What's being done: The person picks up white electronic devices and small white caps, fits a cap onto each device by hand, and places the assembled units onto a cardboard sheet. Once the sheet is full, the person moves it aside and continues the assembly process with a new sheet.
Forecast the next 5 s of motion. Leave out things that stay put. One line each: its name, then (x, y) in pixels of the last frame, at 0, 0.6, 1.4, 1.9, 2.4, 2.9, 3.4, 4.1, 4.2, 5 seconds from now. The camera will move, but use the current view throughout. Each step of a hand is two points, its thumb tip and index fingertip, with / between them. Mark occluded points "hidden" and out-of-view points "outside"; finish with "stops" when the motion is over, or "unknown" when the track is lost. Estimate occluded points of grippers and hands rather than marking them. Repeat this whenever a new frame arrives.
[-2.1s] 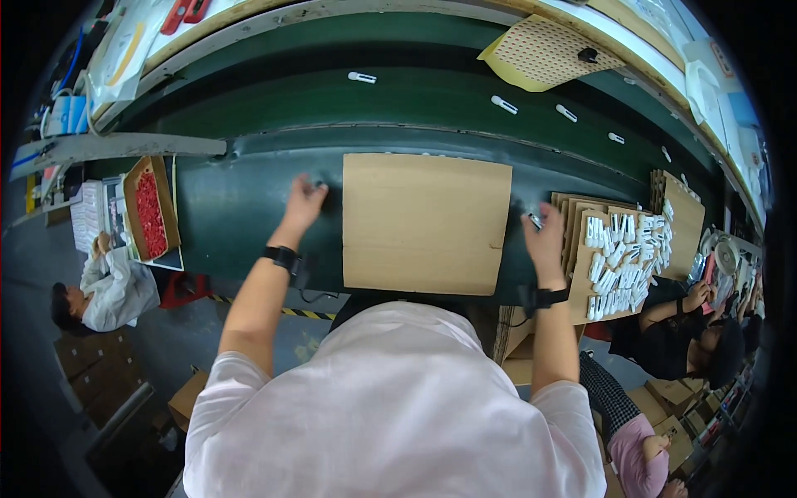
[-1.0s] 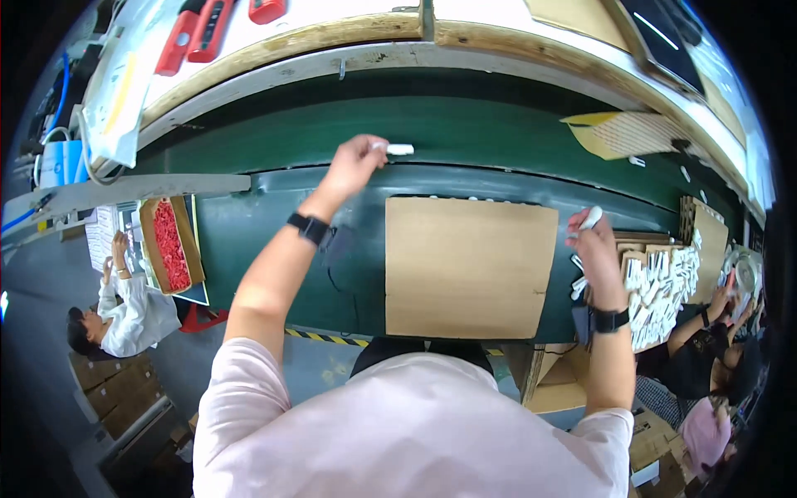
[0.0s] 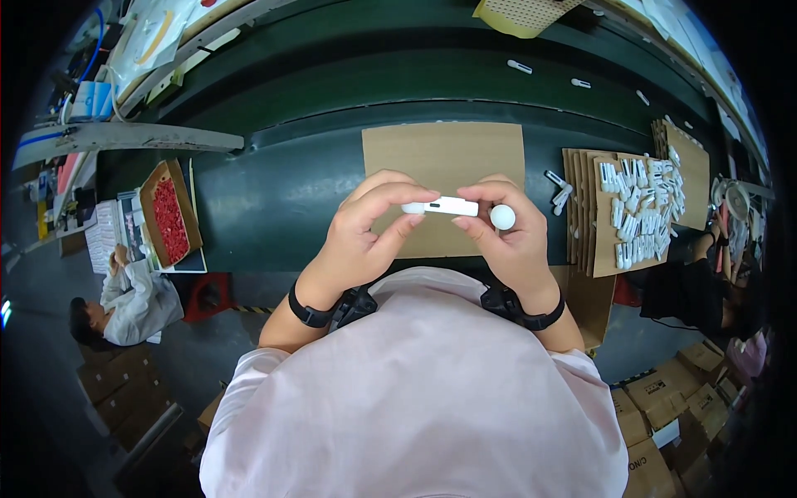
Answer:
white mini wand device: (441, 207) (382, 174) (379, 144) stops
white mini wand device: (502, 218) (472, 207) (467, 198) (443, 181) (432, 179) (424, 178) (402, 158) (394, 138) (393, 139) (386, 140)
white mini wand device: (580, 83) (580, 83) (580, 83) (580, 83) (580, 83) (580, 83) (580, 83) (580, 83) (580, 83) (470, 66)
left hand: (424, 217)/(430, 192) (381, 173)/(376, 159) (373, 137)/(374, 129) (427, 183)/(428, 175) (420, 194)/(422, 176) (416, 189)/(419, 174) (380, 167)/(375, 144) (379, 161)/(377, 129) (379, 161)/(376, 129) (377, 79)/(375, 65)
right hand: (458, 220)/(464, 197) (471, 216)/(473, 196) (469, 211)/(472, 191) (443, 191)/(448, 164) (437, 196)/(440, 176) (432, 194)/(436, 174) (405, 161)/(407, 152) (397, 137)/(404, 129) (397, 136)/(404, 129) (481, 81)/(481, 69)

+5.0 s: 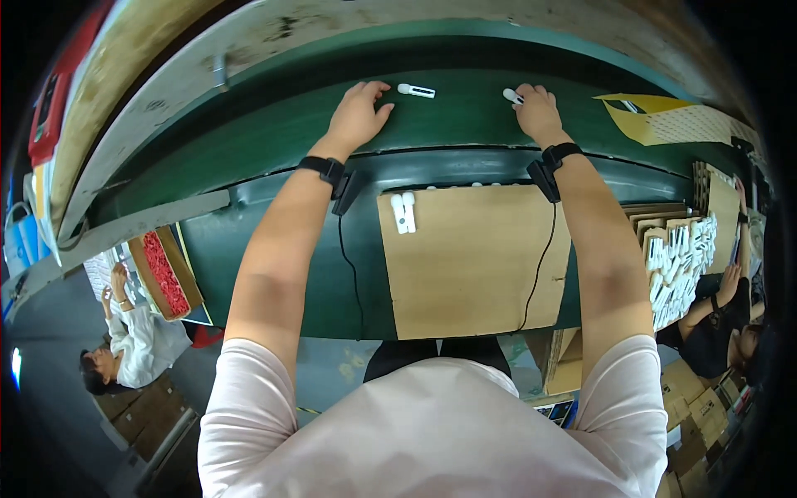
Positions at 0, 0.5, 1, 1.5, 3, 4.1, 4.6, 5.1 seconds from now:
white mini wand device: (514, 97) (502, 182) (478, 331) (480, 391) (432, 212) stops
white mini wand device: (417, 91) (399, 106) (338, 496) outside (374, 423) (438, 496) (445, 479) (447, 453)
left hand: (390, 107)/(386, 87) (386, 104)/(382, 97) (336, 298)/(335, 291) (455, 386)/(455, 371) (379, 330)/(375, 306) (431, 383)/(426, 366) (435, 382)/(435, 374) (424, 369)/(422, 347)
right hand: (518, 107)/(519, 91) (497, 195)/(498, 176) (470, 331)/(468, 310) (477, 388)/(481, 377) (429, 207)/(434, 193) (465, 389)/(466, 374) (467, 387)/(469, 372) (467, 377)/(472, 365)

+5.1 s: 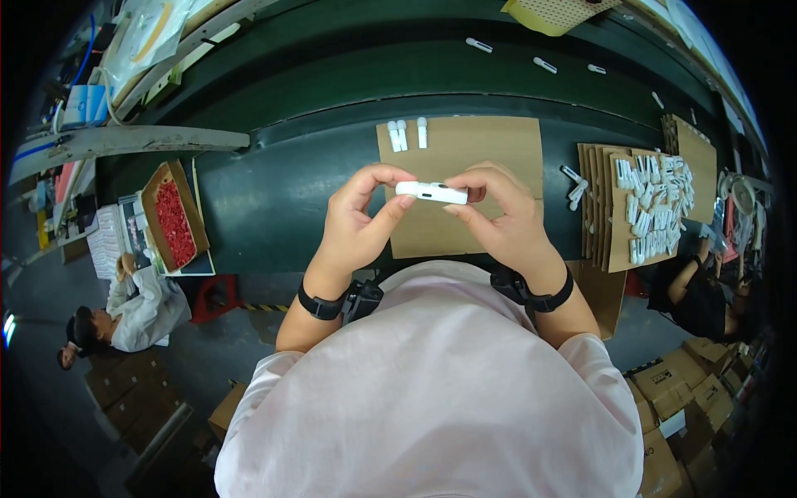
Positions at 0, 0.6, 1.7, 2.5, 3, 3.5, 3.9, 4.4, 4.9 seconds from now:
white mini wand device: (432, 192) (446, 137) (441, 132) stops
white mini wand device: (545, 65) (545, 65) (503, 49) (512, 82) (507, 200) (474, 199) (463, 135) (458, 125) (459, 129)
white mini wand device: (479, 45) (479, 45) (479, 45) (415, 50) (430, 188) (426, 198) (412, 169) (414, 160) (449, 173)
left hand: (413, 203)/(410, 178) (384, 179)/(382, 164) (413, 52)/(413, 41) (366, 86)/(367, 80) (428, 191)/(428, 183) (441, 198)/(438, 173) (411, 181)/(404, 159) (401, 180)/(395, 158) (423, 187)/(418, 154)
right hand: (451, 205)/(452, 184) (446, 151)/(453, 147) (496, 66)/(505, 58) (483, 120)/(485, 105) (475, 210)/(473, 189) (471, 207)/(466, 186) (460, 141)/(469, 139) (455, 130)/(465, 127) (453, 191)/(444, 187)

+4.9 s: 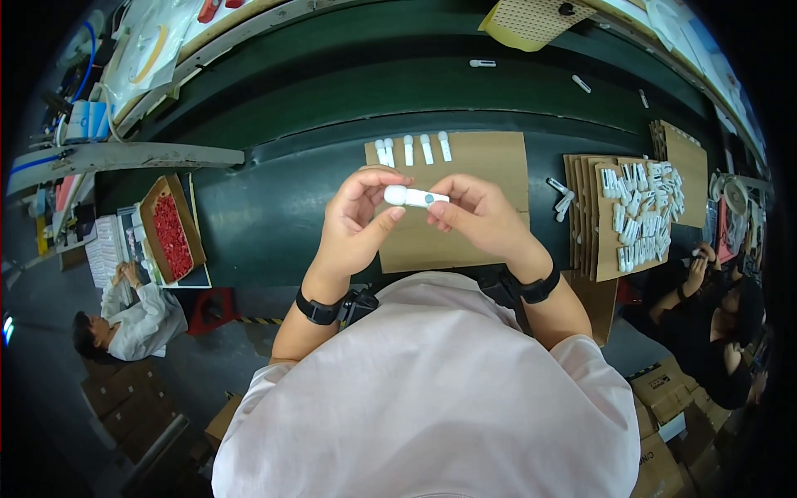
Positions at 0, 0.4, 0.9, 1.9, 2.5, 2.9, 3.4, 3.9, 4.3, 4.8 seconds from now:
white mini wand device: (416, 197) (425, 209) (429, 219) (463, 144) stops
white mini wand device: (582, 83) (582, 83) (582, 83) (582, 83) hidden hidden hidden (529, 155) (515, 240) (512, 254)
white mini wand device: (482, 62) (482, 62) (482, 62) (482, 62) (482, 62) (482, 62) outside (366, 141) (388, 215) (403, 226)
left hand: (403, 207)/(397, 175) (404, 217)/(401, 195) (409, 223)/(404, 202) (360, 184)/(359, 171) (365, 95)/(364, 87) (386, 83)/(386, 71) (378, 78)/(377, 67) (357, 139)/(356, 138) (431, 222)/(424, 214) (460, 237)/(446, 231)
right hand: (433, 209)/(426, 205) (434, 225)/(434, 201) (434, 227)/(428, 208) (461, 155)/(472, 154) (491, 135)/(504, 132) (524, 89)/(532, 83) (524, 90)/(528, 82) (501, 182)/(508, 161) (477, 242)/(483, 220) (473, 253)/(477, 230)

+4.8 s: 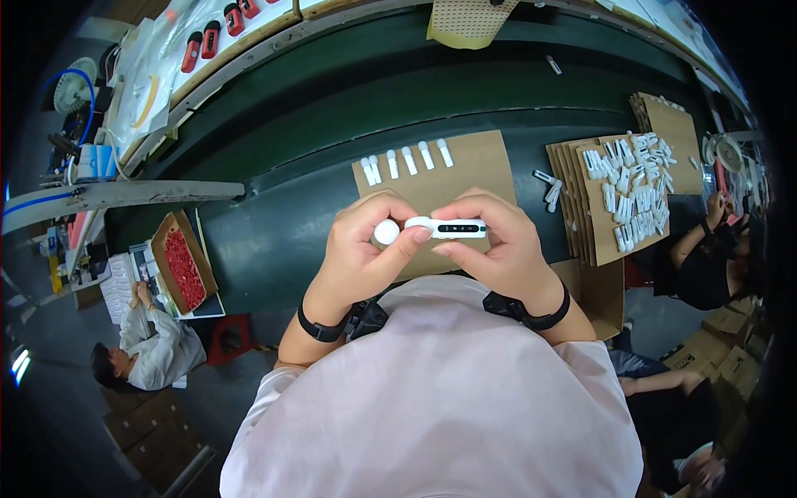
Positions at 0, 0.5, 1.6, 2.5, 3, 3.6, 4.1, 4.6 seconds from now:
white mini wand device: (447, 228) (446, 227) (335, 34) outside stops
white mini wand device: (386, 233) (387, 237) (222, 229) (353, 199) (405, 221) (417, 220) (464, 156) (462, 148)
left hand: (427, 231)/(414, 228) (425, 225)/(413, 229) (310, 196)/(311, 185) (364, 209)/(352, 175) (397, 226)/(387, 203) (400, 225)/(401, 208) (365, 199)/(364, 188) (352, 194)/(348, 190)
right hand: (443, 245)/(441, 222) (443, 242)/(438, 220) (355, 53)/(346, 33) (411, 211)/(399, 193) (424, 234)/(417, 200) (428, 230)/(418, 212) (462, 169)/(470, 167) (460, 151)/(472, 146)

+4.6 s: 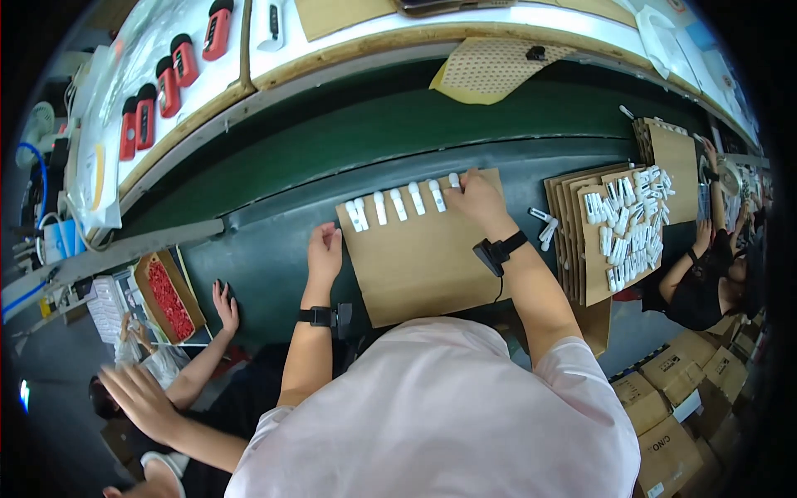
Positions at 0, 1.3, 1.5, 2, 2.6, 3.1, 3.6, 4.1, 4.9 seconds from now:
white mini wand device: hidden (416, 291) (403, 420) (400, 480) (417, 356) (478, 189) stops
white mini wand device: (540, 215) (540, 215) (540, 215) (540, 215) (540, 215) (540, 215) (540, 215) (534, 204) (436, 335)
left hand: (336, 232)/(332, 226) (377, 263)/(371, 238) (394, 308)/(390, 292) (392, 348)/(389, 337) (390, 308)/(399, 292) (351, 265)/(346, 253) (351, 260)/(348, 250) (359, 262)/(358, 251) (407, 317)/(407, 297)
right hand: (452, 185)/(466, 179) (445, 252)/(442, 230) (433, 314)/(426, 292) (423, 349)/(417, 340) (435, 300)/(429, 291) (476, 188)/(485, 186) (492, 186)/(498, 183) (534, 205)/(538, 197) (435, 322)/(434, 302)

